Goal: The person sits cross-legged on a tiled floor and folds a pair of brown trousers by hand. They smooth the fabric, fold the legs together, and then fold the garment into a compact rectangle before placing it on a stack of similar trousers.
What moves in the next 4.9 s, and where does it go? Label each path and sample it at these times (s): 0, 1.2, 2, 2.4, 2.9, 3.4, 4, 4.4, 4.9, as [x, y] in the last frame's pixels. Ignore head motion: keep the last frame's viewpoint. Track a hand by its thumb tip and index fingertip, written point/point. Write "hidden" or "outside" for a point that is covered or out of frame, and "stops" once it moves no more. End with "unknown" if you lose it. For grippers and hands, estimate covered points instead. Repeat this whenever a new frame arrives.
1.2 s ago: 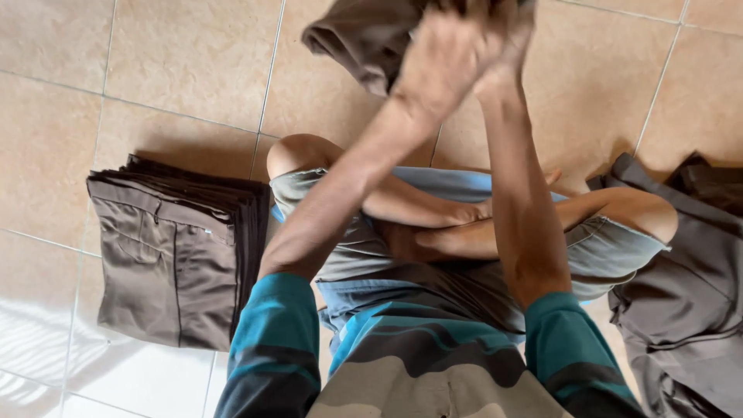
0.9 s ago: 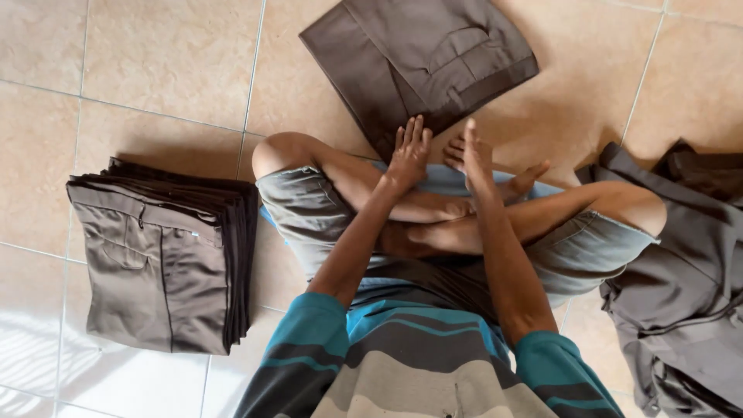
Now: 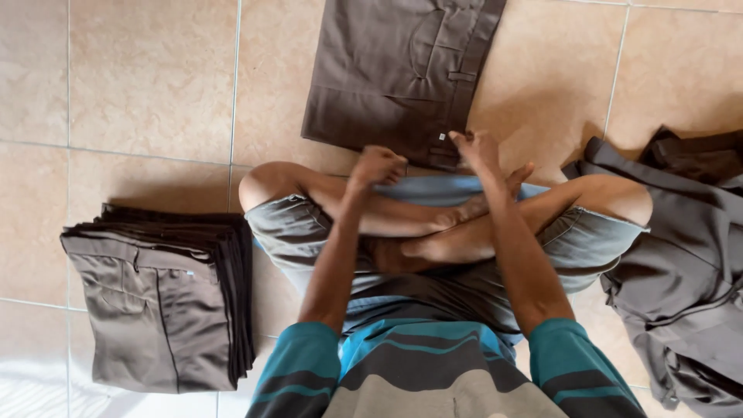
folded brown trousers: [401, 72] [424, 76] [421, 74] [415, 72] [386, 71] [395, 88] [401, 78] [398, 87] [397, 88]
left hand: [403, 157]/[400, 161] [318, 92]/[309, 87] [331, 88]/[314, 92] [367, 131]/[350, 121] [331, 133]/[312, 130] [328, 144]/[307, 117] [347, 151]/[340, 108] [332, 129]/[318, 124] [325, 134]/[319, 127]
right hand: [453, 129]/[464, 136] [469, 122]/[489, 89] [467, 125]/[484, 98] [460, 132]/[473, 109] [465, 120]/[480, 122] [472, 149]/[479, 146] [443, 120]/[456, 96] [449, 127]/[484, 102] [455, 128]/[487, 111]

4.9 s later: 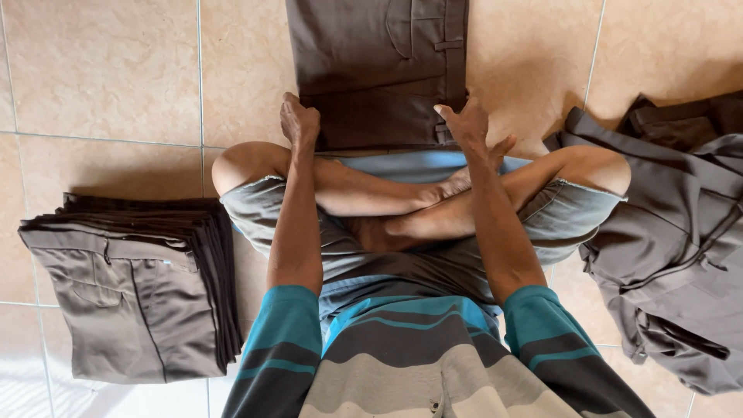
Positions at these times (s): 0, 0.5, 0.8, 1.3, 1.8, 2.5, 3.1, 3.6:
folded brown trousers: [378, 60] [379, 61] [380, 61] [386, 63] [393, 64] [400, 61] [391, 63] [387, 62]
left hand: [305, 111]/[298, 104] [331, 113]/[309, 78] [313, 109]/[294, 91] [312, 103]/[301, 83] [322, 107]/[311, 75] [318, 95]/[294, 70] [321, 93]/[293, 76] [317, 90]/[296, 77]
right hand: [440, 103]/[472, 85] [434, 102]/[456, 74] [436, 99]/[455, 74] [449, 99]/[463, 96] [451, 87]/[477, 67] [449, 89]/[475, 83] [448, 95]/[467, 90] [445, 89]/[473, 74]

